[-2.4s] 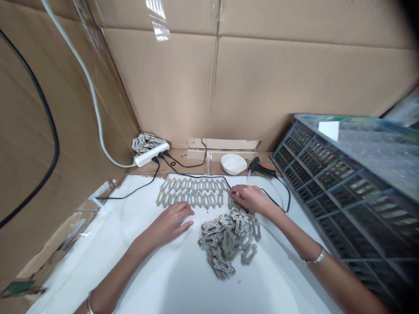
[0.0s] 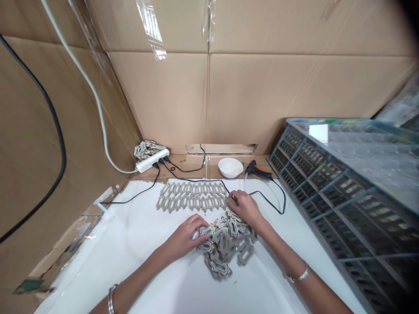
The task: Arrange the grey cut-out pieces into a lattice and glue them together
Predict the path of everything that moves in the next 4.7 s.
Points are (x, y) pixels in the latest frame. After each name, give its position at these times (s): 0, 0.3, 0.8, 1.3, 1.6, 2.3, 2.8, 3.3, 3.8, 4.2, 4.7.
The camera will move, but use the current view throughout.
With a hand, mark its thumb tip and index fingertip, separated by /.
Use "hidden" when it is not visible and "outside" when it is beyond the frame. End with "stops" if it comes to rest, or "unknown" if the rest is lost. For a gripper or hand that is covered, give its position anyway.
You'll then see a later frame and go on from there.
grey cut-out piece: hidden hidden (205, 232) (204, 233) (203, 233) (163, 203) (154, 200) stops
left hand: (209, 236)/(210, 229) (208, 236)/(210, 230) (208, 237)/(209, 231) (210, 237)/(209, 232) (208, 236)/(208, 232) (170, 202)/(168, 201) (156, 199)/(152, 201) (155, 199)/(151, 200) stops
right hand: (230, 200)/(230, 200) (232, 203)/(230, 203) (234, 201)/(230, 203) (233, 199)/(230, 201) (233, 198)/(230, 201) (239, 199)/(234, 201) stops

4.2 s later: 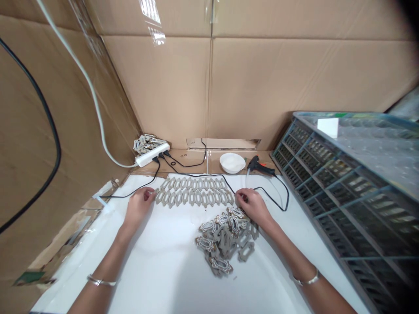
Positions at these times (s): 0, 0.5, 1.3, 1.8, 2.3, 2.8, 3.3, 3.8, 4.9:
grey cut-out piece: hidden hidden hidden (224, 217) (224, 218) (169, 182) (157, 179) (158, 182) (158, 183)
grey cut-out piece: hidden hidden (240, 211) (243, 197) (245, 201) (242, 208) stops
left hand: (155, 193)/(154, 192) (153, 191)/(154, 192) (161, 192)/(162, 192) (225, 219)/(226, 217) (226, 220)/(222, 219) (171, 185)/(172, 179) (157, 180)/(158, 175) (157, 181)/(158, 180) (154, 182)/(159, 180)
right hand: (240, 196)/(236, 198) (242, 196)/(237, 197) (241, 215)/(232, 211) (243, 199)/(236, 191) (249, 204)/(237, 197) (236, 211)/(235, 212) (238, 218)/(235, 214) (238, 217)/(235, 215) (234, 220)/(241, 219)

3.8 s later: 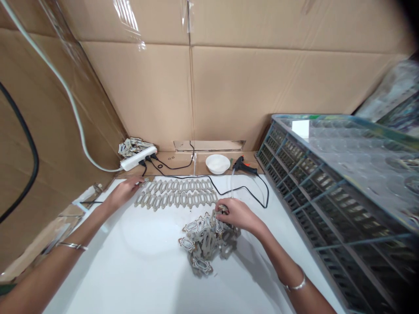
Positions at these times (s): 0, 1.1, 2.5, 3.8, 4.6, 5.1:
grey cut-out piece: (223, 209) (224, 208) (222, 195) (226, 185) (167, 196) (131, 194)
left hand: (142, 185)/(144, 183) (139, 185)/(144, 184) (133, 194)/(132, 196) (134, 189)/(133, 188) (164, 197)/(167, 198) (137, 190)/(136, 192)
right hand: (220, 215)/(218, 214) (214, 218)/(221, 218) (222, 198)/(217, 191) (227, 189)/(223, 180) (165, 203)/(162, 187) (176, 208)/(177, 186)

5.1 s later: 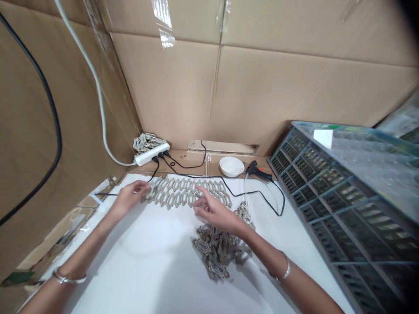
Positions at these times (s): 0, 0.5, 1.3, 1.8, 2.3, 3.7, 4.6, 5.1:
grey cut-out piece: (147, 190) (145, 193) (142, 199) (142, 195) (142, 195) hidden hidden hidden
grey cut-out piece: hidden hidden hidden (210, 225) (165, 210) (127, 208) (125, 211) (125, 211)
grey cut-out piece: hidden hidden hidden (233, 222) (232, 220) (136, 214) stops
grey cut-out piece: hidden hidden hidden hidden hidden hidden (203, 245) (176, 230)
grey cut-out piece: hidden hidden hidden hidden hidden hidden (211, 237) (210, 225)
right hand: (196, 209)/(195, 186) (217, 217)/(213, 193) (243, 208)/(234, 206) (238, 228)/(226, 220) (231, 226)/(225, 220) (138, 224)/(140, 220) (217, 245)/(207, 239) (211, 228)/(211, 226)

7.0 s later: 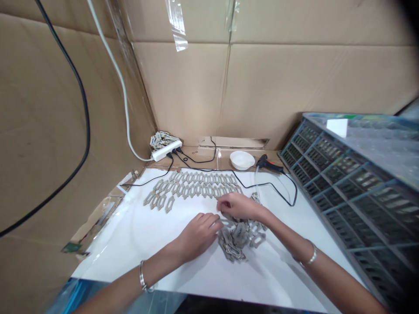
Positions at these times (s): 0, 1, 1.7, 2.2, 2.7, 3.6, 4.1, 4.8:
grey cut-out piece: (219, 226) (179, 216) (178, 208) stops
grey cut-out piece: (223, 212) (195, 214) (184, 209) (183, 207) stops
grey cut-out piece: hidden hidden (224, 205) (224, 205) (224, 207) (226, 203) (199, 216) (194, 210)
grey cut-out piece: hidden hidden hidden hidden (233, 206) (240, 193) (213, 217) (204, 208)
left hand: (215, 233)/(222, 229) (178, 221)/(184, 217) (179, 217)/(184, 206) (177, 215)/(184, 203) (218, 225)/(223, 219) (228, 208)/(226, 206) (196, 217)/(194, 223) (195, 221)/(197, 219)
right hand: (226, 207)/(219, 211) (203, 220)/(198, 223) (187, 231)/(184, 211) (189, 222)/(184, 208) (233, 207)/(232, 206) (238, 194)/(235, 192) (213, 212)/(211, 208) (210, 222)/(201, 213)

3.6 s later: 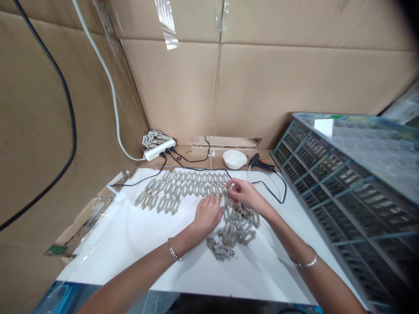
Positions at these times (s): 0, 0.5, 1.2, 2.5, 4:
grey cut-out piece: (218, 201) (191, 215) (185, 209) (183, 204) (183, 204)
grey cut-out piece: (231, 191) (205, 215) (196, 206) (190, 204) (190, 204)
left hand: (220, 207)/(218, 204) (188, 216)/(185, 222) (187, 220)/(189, 218) (228, 240)/(222, 230) (231, 248)/(237, 225)
right hand: (229, 192)/(227, 190) (205, 210)/(203, 206) (201, 221)/(193, 212) (226, 211)/(223, 208) (238, 215)/(237, 215)

